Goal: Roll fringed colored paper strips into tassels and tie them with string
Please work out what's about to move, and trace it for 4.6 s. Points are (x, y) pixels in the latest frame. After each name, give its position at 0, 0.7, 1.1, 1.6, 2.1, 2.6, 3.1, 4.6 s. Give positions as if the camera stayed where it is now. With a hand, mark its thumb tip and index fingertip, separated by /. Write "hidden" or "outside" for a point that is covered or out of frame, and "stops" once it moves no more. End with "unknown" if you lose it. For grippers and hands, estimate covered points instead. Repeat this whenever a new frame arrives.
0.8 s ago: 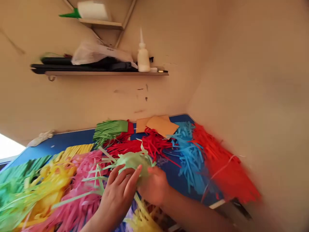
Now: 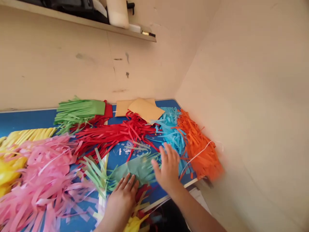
light green fringed paper strip: (134, 170) (128, 171) (130, 171) (132, 169) (127, 168) (130, 167) (126, 173) (132, 167)
left hand: (132, 192)/(138, 182) (117, 175)/(118, 177) (116, 172)/(114, 176) (116, 172)/(120, 168) (121, 182)/(124, 179) (122, 179)/(122, 176) (116, 184)/(121, 180) (128, 173)/(128, 174)
right hand: (151, 162)/(155, 149) (137, 167)/(141, 167) (139, 162)/(144, 166) (141, 158)/(145, 154) (139, 172)/(132, 169) (141, 166)/(141, 167) (141, 168)/(139, 171) (138, 165)/(139, 167)

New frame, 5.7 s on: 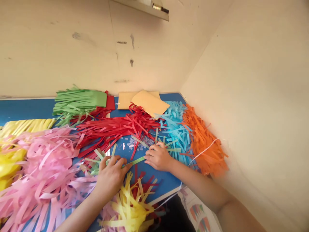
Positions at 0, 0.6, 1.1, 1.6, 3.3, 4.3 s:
light green fringed paper strip: (137, 161) (134, 163) (138, 163) (140, 160) hidden (136, 182)
left hand: (124, 167)/(131, 166) (127, 167)/(129, 167) (128, 165)/(125, 168) (134, 166)/(137, 164) unknown
right hand: (145, 159)/(144, 159) (139, 161)/(140, 164) (148, 157)/(152, 157) (144, 159)/(145, 161) (142, 150)/(140, 150) (140, 172)/(139, 173)

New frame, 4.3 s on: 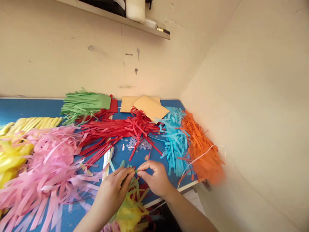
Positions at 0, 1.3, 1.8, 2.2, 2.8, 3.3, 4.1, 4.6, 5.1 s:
white string: (197, 159) (197, 159) (197, 159) (197, 159) (197, 159) (197, 159) (197, 159) (203, 156) (154, 168)
left hand: (133, 173)/(135, 174) (137, 178)/(137, 174) (138, 179)/(142, 179) (137, 178)/(142, 177) (137, 177)/(142, 175) (136, 180)/(141, 179) unknown
right hand: (137, 171)/(136, 173) (141, 173)/(141, 177) (144, 175)/(143, 179) (144, 174)/(143, 179) (143, 174)/(142, 175) (144, 175)/(142, 178) (197, 148)/(195, 151) (220, 144)/(214, 146) (156, 156)/(151, 160)

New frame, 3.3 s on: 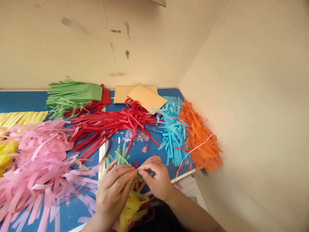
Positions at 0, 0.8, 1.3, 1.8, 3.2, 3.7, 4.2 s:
light green fringed paper strip: (129, 171) hidden hidden hidden (115, 228) outside outside
bunch of multicolored paper tassels: (131, 208) (131, 208) (131, 208) (131, 208) outside outside (104, 230)
white string: (194, 150) (194, 150) (202, 147) (149, 164) outside outside outside
right hand: (139, 169)/(138, 172) (196, 138)/(193, 142) (220, 133)/(213, 136) (151, 150)/(146, 154) (182, 174)/(176, 182) unknown

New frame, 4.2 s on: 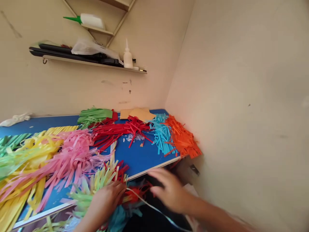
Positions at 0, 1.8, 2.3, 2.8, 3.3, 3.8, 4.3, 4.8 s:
light green fringed paper strip: (94, 190) (97, 222) (119, 174) (119, 212) outside (134, 209) (148, 193) (154, 190)
bunch of multicolored paper tassels: (113, 200) outside outside outside (86, 225) (103, 206) (122, 206) (129, 200)
white string: (150, 206) (120, 163) hidden (74, 228) (119, 200) (131, 200) (141, 184) (140, 178)
right hand: (144, 197)/(138, 182) (131, 155)/(136, 158) (125, 173)/(131, 176) (98, 217)/(101, 219) (125, 193)/(133, 197) (138, 212)/(125, 202) (145, 181)/(143, 181) (140, 178)/(141, 180)

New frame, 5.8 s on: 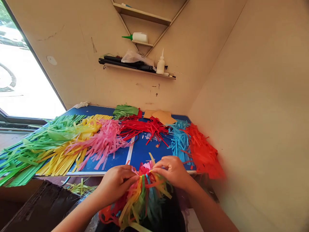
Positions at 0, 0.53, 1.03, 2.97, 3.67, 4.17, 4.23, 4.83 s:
light green fringed paper strip: (162, 187) (154, 174) (158, 178) (162, 161) (170, 172) (178, 191) (177, 192) (147, 149)
bunch of multicolored paper tassels: (140, 195) (136, 179) (142, 178) (145, 150) (153, 166) (161, 180) (159, 179) (137, 165)
white string: (147, 171) (147, 158) (145, 156) (132, 184) (163, 160) (172, 178) (172, 175) (166, 165)
left hand: (139, 174)/(136, 183) (127, 157)/(126, 161) (127, 154)/(123, 159) unknown
right hand: (151, 169)/(150, 171) (152, 159)/(152, 160) (154, 155)/(154, 157) (151, 148)/(153, 154) (163, 160)/(164, 169) (173, 180)/(170, 186) (173, 176)/(171, 183) (186, 171)/(184, 179)

